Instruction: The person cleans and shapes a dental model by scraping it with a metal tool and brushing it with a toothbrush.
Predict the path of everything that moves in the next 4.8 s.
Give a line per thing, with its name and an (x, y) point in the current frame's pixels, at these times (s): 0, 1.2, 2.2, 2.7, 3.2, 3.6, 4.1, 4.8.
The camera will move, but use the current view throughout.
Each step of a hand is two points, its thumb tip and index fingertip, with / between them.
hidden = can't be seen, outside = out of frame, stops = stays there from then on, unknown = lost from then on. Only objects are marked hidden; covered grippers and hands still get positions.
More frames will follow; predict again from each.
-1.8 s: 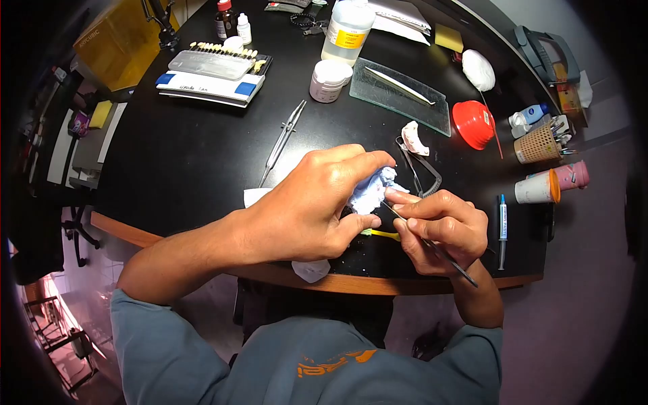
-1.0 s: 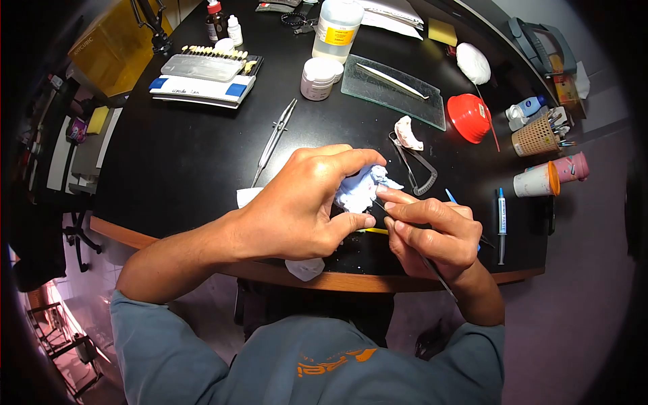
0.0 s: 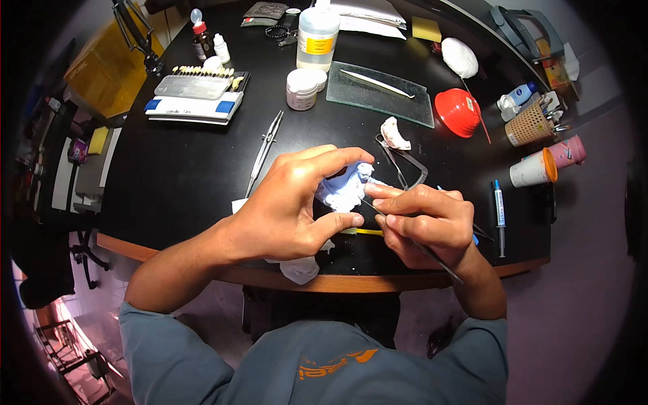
light blue full-arch dental model: (342, 187) (325, 169) (324, 185) (324, 179) (325, 171) (322, 165) (326, 170) (313, 145)
metal scalpel: (413, 240) (422, 256) (382, 223) (392, 210) (399, 197) (401, 200) (407, 202) (389, 212)
yellow toothbrush: (378, 233) (378, 233) (359, 205) (368, 199) (376, 187) (377, 189) (384, 187) (377, 204)
left hand: (350, 220)/(367, 162) (314, 188)/(354, 146) (324, 209)/(348, 161) (328, 209)/(347, 157) (331, 207)/(350, 154) (335, 204)/(349, 149) (340, 209)/(351, 154) (329, 175)/(336, 127)
right hand: (384, 217)/(393, 222) (395, 204)/(383, 189) (381, 222)/(374, 210) (396, 207)/(379, 203) (397, 202)/(387, 193) (400, 204)/(389, 192) (398, 200)/(392, 190) (394, 214)/(395, 207)

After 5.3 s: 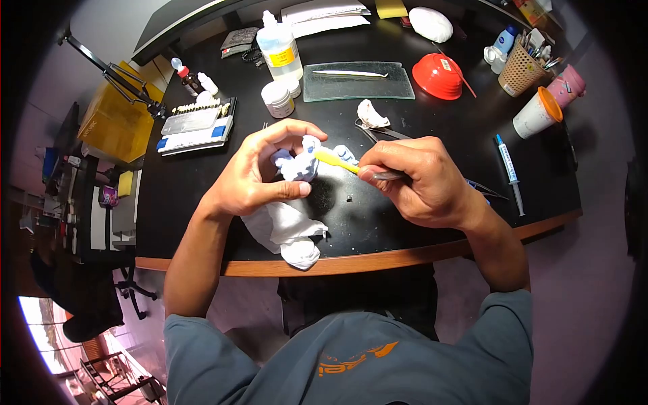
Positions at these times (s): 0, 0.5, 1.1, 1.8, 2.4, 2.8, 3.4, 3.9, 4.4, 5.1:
light blue full-arch dental model: (299, 162) (291, 157) (291, 159) (293, 163) (292, 163) (305, 168) (313, 175) (320, 173) (319, 175) (313, 174)
metal scalpel: (393, 176) (380, 188) (375, 189) (378, 171) (402, 159) (417, 178) (371, 183) (390, 187) (386, 191) (387, 193)
yellow toothbrush: (354, 169) (352, 185) (360, 190) (376, 194) stops
left hand: (311, 197)/(322, 141) (288, 180)/(315, 132) (287, 187)/(316, 140) (293, 190)/(320, 145) (302, 198)/(319, 142) (326, 192)/(321, 143) (332, 196)/(320, 145) (323, 196)/(320, 146) (323, 198)/(323, 150) (330, 186)/(326, 146)
right hand: (370, 179)/(369, 171) (378, 190)/(371, 185) (375, 195)/(379, 186) (375, 175)/(378, 163) (375, 149)/(374, 142) (491, 196)/(391, 152) (384, 188)/(349, 171) (353, 176)/(350, 166) (347, 178)/(355, 173) (348, 181)/(362, 179)

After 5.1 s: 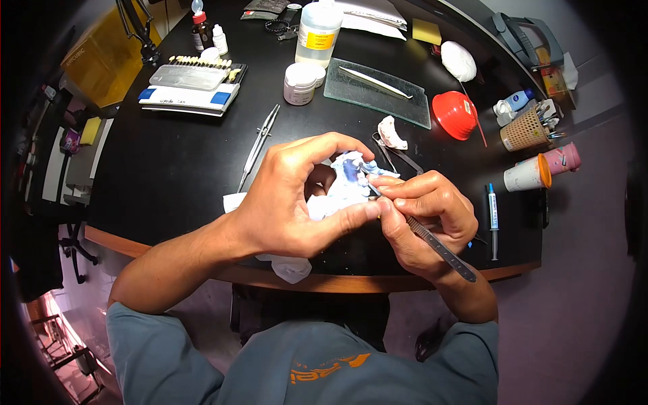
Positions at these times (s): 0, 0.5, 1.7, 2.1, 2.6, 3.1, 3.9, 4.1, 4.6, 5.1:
light blue full-arch dental model: (343, 187) (331, 198) (314, 224) (314, 224) (314, 226) (316, 225) (314, 225) (313, 226) (310, 230) (309, 235)
metal scalpel: (421, 230) (416, 240) (399, 268) (401, 276) (406, 286) (409, 277) (405, 284) (398, 275) (397, 279) (397, 281)
left hand: (361, 207)/(364, 160) (320, 144)/(353, 172) (322, 153)/(356, 206) (319, 152)/(355, 200) (308, 184)/(360, 171) (329, 163)/(355, 211) (326, 168)/(352, 208) (324, 204)/(346, 176) (325, 211)/(348, 184) (323, 216)/(352, 189)
right hand: (380, 205)/(399, 208) (368, 218)/(385, 217) (352, 262)/(357, 258) (350, 259)/(356, 256) (349, 258)/(355, 253) (353, 257)/(362, 254) (349, 258)/(358, 255) (346, 260)/(355, 256) (344, 262)/(349, 259) (345, 261)/(349, 261)

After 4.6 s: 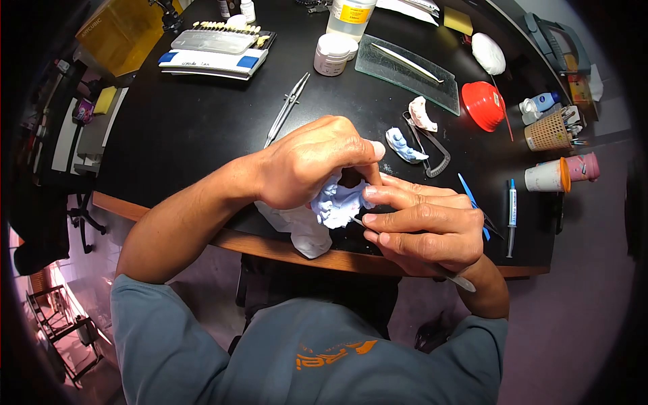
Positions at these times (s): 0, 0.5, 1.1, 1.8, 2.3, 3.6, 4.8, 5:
light blue full-arch dental model: (338, 201) (337, 206) (335, 210) (336, 210) (335, 212) (378, 158) (372, 162) (371, 162)
metal scalpel: (425, 261) (425, 263) (421, 257) (421, 262) (421, 256) (452, 220) (437, 219) (436, 219)
left hand: (354, 183)/(383, 155) (352, 188)/(387, 161) (354, 194)/(383, 171) (356, 192)/(381, 172) (354, 195)/(380, 175) (380, 115)/(393, 137) (357, 128)/(378, 146) (358, 129)/(374, 143)
right hand: (371, 239)/(378, 236) (372, 238)/(377, 238) (370, 245)/(377, 243) (371, 239)/(380, 240) (373, 242)/(377, 239) (411, 184)/(429, 191) (400, 183)/(416, 194) (398, 184)/(415, 193)

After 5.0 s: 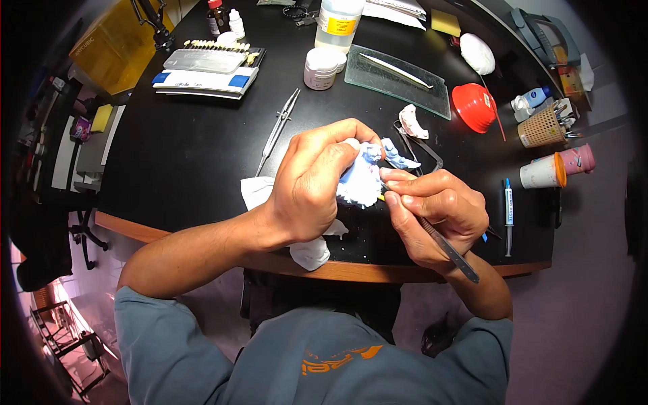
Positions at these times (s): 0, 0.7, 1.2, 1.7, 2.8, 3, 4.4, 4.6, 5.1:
light blue full-arch dental model: (361, 176) (366, 173) (371, 173) (374, 173) (367, 173) (366, 175) (374, 174) stops
left hand: (347, 146)/(364, 157) (351, 155)/(366, 150) (360, 160)/(371, 147) (360, 162)/(375, 146) (353, 152)/(374, 152) (354, 154)/(374, 158) (364, 162)/(378, 145) stops

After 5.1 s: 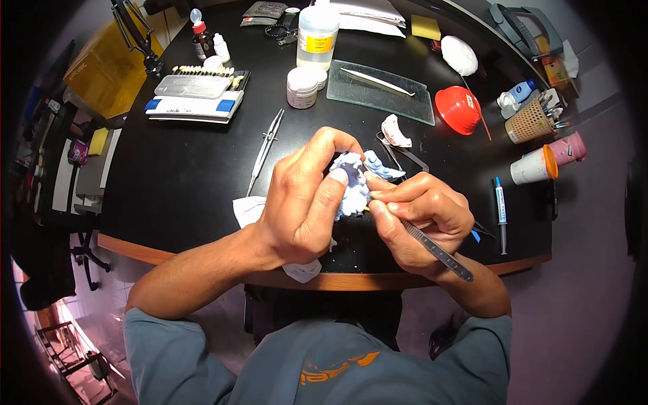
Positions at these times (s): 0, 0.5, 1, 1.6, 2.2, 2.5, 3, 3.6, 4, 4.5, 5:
light blue full-arch dental model: (351, 185) (333, 174) (343, 178) (326, 189) (333, 204) (330, 202) (328, 197) (331, 197) (335, 203) (333, 174) (344, 192)
metal scalpel: (416, 233) (459, 212) (397, 222) (383, 207) (365, 221) (384, 220) (381, 215) (378, 217) (391, 210) (402, 196) (388, 223)
yellow toothbrush: (378, 210) (378, 210) (360, 190) (364, 172) (338, 172) (345, 175) (342, 173) (344, 181) (344, 171) (358, 150) (342, 157)
left hand: (340, 178)/(354, 157) (328, 185)/(343, 164) (337, 195)/(349, 170) (334, 179)/(339, 159) (340, 183)/(347, 174) (339, 176)/(341, 175) (334, 164)/(342, 173) (343, 175)/(346, 168) (344, 178)/(352, 173) (343, 155)/(358, 144) (353, 186)/(373, 168)
right hand: (375, 205)/(396, 215) (420, 180)/(419, 183) (409, 206)/(394, 198) (388, 204)/(388, 200) (374, 215)/(370, 209) (385, 220)/(381, 214) (392, 213)/(382, 211) (390, 219)/(385, 214) (392, 213)/(386, 213) (418, 194)/(408, 187) (402, 206)/(390, 200)

